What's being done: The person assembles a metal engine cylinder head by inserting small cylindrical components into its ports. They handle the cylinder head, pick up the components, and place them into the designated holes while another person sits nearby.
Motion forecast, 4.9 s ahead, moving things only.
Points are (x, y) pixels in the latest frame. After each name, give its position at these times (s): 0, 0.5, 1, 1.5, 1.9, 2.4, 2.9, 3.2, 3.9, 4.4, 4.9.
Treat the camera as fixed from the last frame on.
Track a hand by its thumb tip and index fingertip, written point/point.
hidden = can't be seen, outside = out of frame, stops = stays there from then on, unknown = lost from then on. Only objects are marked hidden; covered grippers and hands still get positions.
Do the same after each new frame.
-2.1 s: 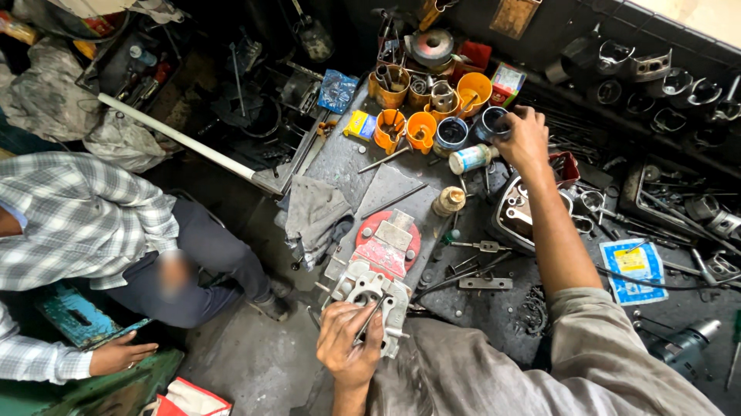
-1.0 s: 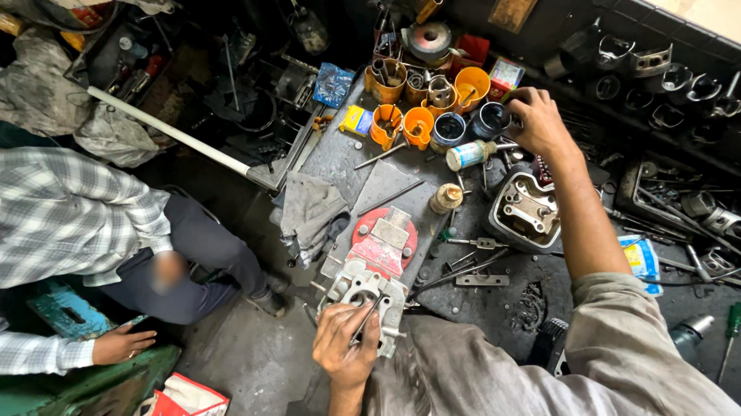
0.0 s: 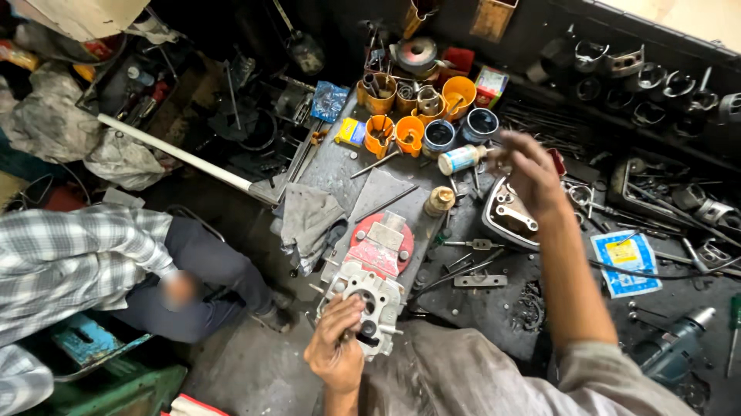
metal engine valve: (346, 332) (483, 342) (485, 354) (470, 353) (458, 347) (458, 344) (460, 344) (449, 336) (450, 335) (459, 329) (421, 363)
left hand: (350, 315)/(352, 311) (455, 314)/(447, 320) (482, 341)/(479, 351) (462, 349)/(455, 362) (467, 357)/(439, 357) (466, 351)/(437, 351) (466, 354)/(438, 353) (460, 347)/(431, 345) (456, 343)/(428, 342) (456, 339)/(430, 337) (404, 377)/(393, 386)
right hand: (520, 157)/(503, 136) (543, 275)/(471, 248) (549, 323)/(479, 281) (490, 368)/(471, 297) (455, 336)/(461, 302) (451, 348)/(461, 294) (447, 341)/(468, 279) (451, 329)/(458, 299) (487, 355)/(478, 300) (461, 364)/(465, 306) (502, 142)/(495, 128)

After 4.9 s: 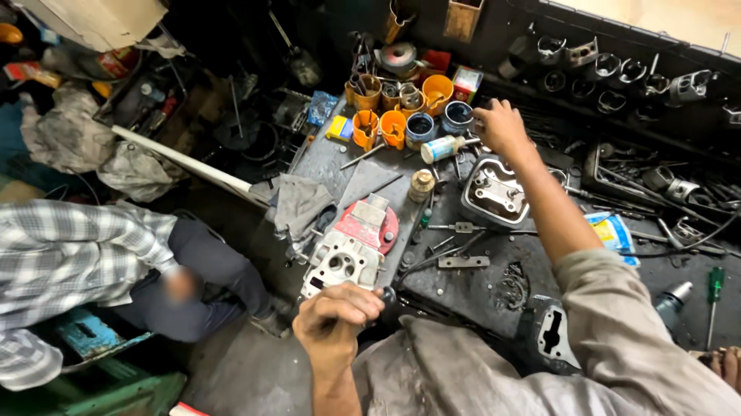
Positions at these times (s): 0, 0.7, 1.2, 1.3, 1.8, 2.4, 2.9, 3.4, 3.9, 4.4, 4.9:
metal engine valve: (383, 297) (371, 288) (462, 246) (464, 240) (453, 241) (436, 247) (394, 314) (357, 314) (441, 297) (436, 324) (391, 308)
left hand: (367, 309)/(357, 317) (364, 295)/(348, 293) (461, 246)/(446, 245) (464, 243)/(450, 242) (457, 254)/(438, 252) (448, 262)/(413, 264) (384, 324)/(371, 324) (349, 315)/(334, 319) (429, 305)/(416, 309) (432, 344)/(431, 358) (397, 398)/(398, 406)
right hand: (477, 130)/(470, 117) (483, 122)/(473, 110) (541, 233)/(477, 205) (543, 243)/(481, 210) (521, 286)/(475, 226) (471, 265)/(458, 223) (468, 136)/(471, 116) (445, 143)/(456, 123) (499, 255)/(442, 241) (465, 309)/(439, 313) (390, 305)/(394, 283)

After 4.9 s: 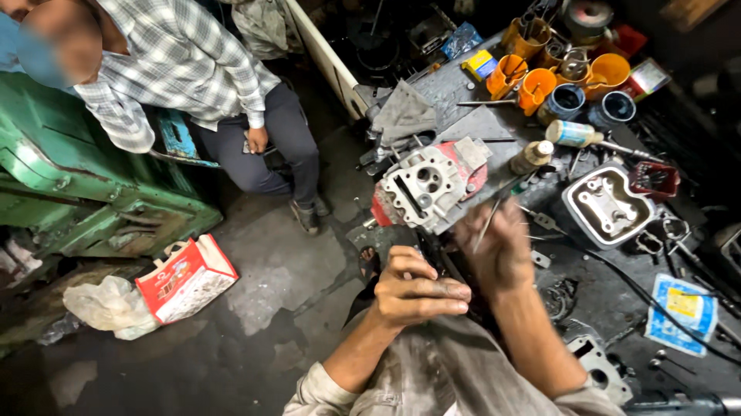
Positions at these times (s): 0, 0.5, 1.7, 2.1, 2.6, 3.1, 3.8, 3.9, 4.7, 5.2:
metal engine valve: (486, 225) (441, 181) (443, 185) (447, 181) (450, 176) (458, 179) (457, 174) (456, 173) (454, 179) hidden
thin dark tube: (489, 140) (489, 140) (489, 140) (489, 140) (489, 140) (472, 176) (446, 234) (444, 234) hidden hidden
left hand: (461, 296)/(465, 299) (384, 166)/(382, 150) (435, 210)/(436, 188) (442, 208)/(444, 181) (460, 211)/(458, 175) (471, 217)/(461, 178) (466, 218)/(462, 172) (465, 219)/(459, 170) (464, 220)/(461, 177) (450, 233)/(461, 180)
right hand: (490, 221)/(501, 206) (446, 179)/(450, 163) (473, 227)/(466, 216) (472, 218)/(465, 215) (517, 142)/(518, 131) (520, 125)/(524, 117) (454, 241)/(448, 234) (448, 237)/(441, 230) (447, 222)/(439, 218) (444, 222)/(439, 216)

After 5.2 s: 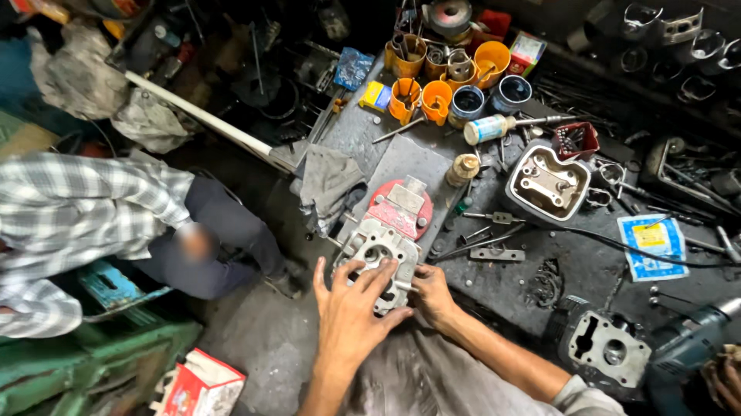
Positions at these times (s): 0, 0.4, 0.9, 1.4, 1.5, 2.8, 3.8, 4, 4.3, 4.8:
left hand: (406, 313)/(392, 259) (394, 319)/(385, 257) (398, 313)/(387, 244) (401, 333)/(396, 304) (414, 375)/(419, 347) (434, 324)/(435, 306) (411, 290)/(409, 270) (403, 287)/(401, 271) stops
right hand: (401, 275)/(394, 269) (405, 275)/(398, 277) (407, 273)/(396, 273) (416, 267)/(413, 263) (441, 244)/(440, 239) (505, 184)/(478, 148) (440, 277)/(421, 246) (408, 286)/(395, 267) (394, 297)/(378, 273) (406, 279)/(391, 256)

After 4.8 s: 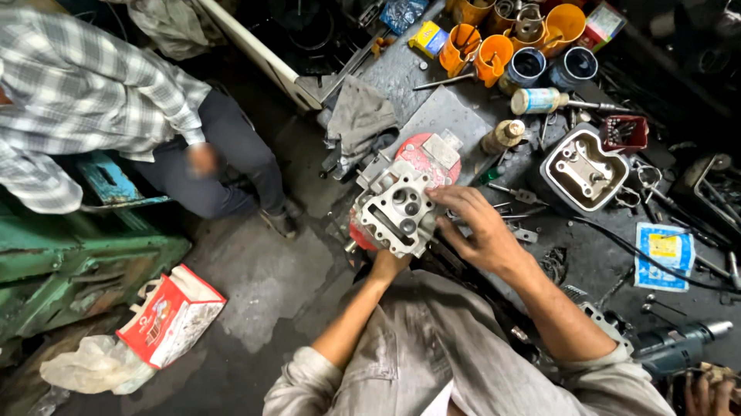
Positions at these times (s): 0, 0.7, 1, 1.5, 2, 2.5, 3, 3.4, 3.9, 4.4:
left hand: (414, 247)/(417, 239) (423, 242)/(420, 229) (421, 239)/(420, 223) (419, 237)/(427, 231) (418, 237)/(426, 230) (418, 237)/(425, 229) (420, 239)/(426, 227) (420, 243)/(422, 232) (416, 244)/(418, 236) (415, 243)/(422, 232)
right hand: (438, 226)/(433, 198) (429, 250)/(427, 219) (484, 200)/(488, 175) (524, 150)/(534, 122) (519, 145)/(528, 123) (507, 165)/(514, 137) (535, 201)/(499, 170) (423, 238)/(413, 209) (428, 248)/(432, 230) (453, 246)/(451, 232)

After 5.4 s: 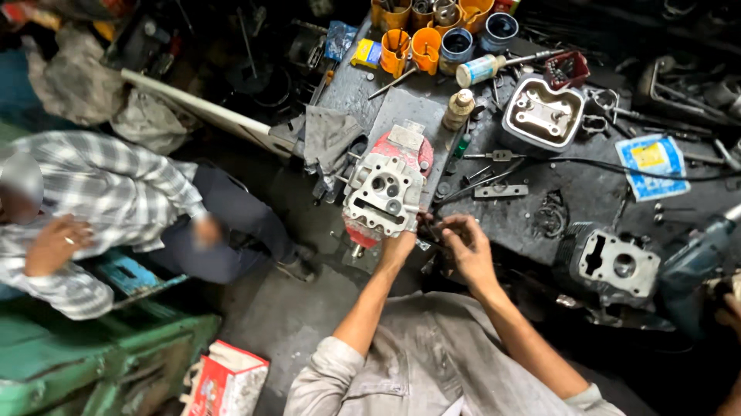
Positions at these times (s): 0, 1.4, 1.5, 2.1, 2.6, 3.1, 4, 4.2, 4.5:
left hand: (417, 212)/(426, 211) (424, 192)/(442, 175) (419, 199)/(438, 186) (419, 196)/(439, 180) (418, 198)/(438, 183) (415, 192)/(436, 176) (417, 194)/(441, 179) (423, 187)/(452, 173) (420, 188)/(449, 175)
right hand: (446, 232)/(446, 225) (434, 183)/(457, 163) (439, 172)/(466, 154) (429, 182)/(452, 157) (428, 181)/(449, 155) (428, 180)/(457, 156) (423, 176)/(452, 153) (418, 190)/(439, 162) (419, 185)/(442, 161)

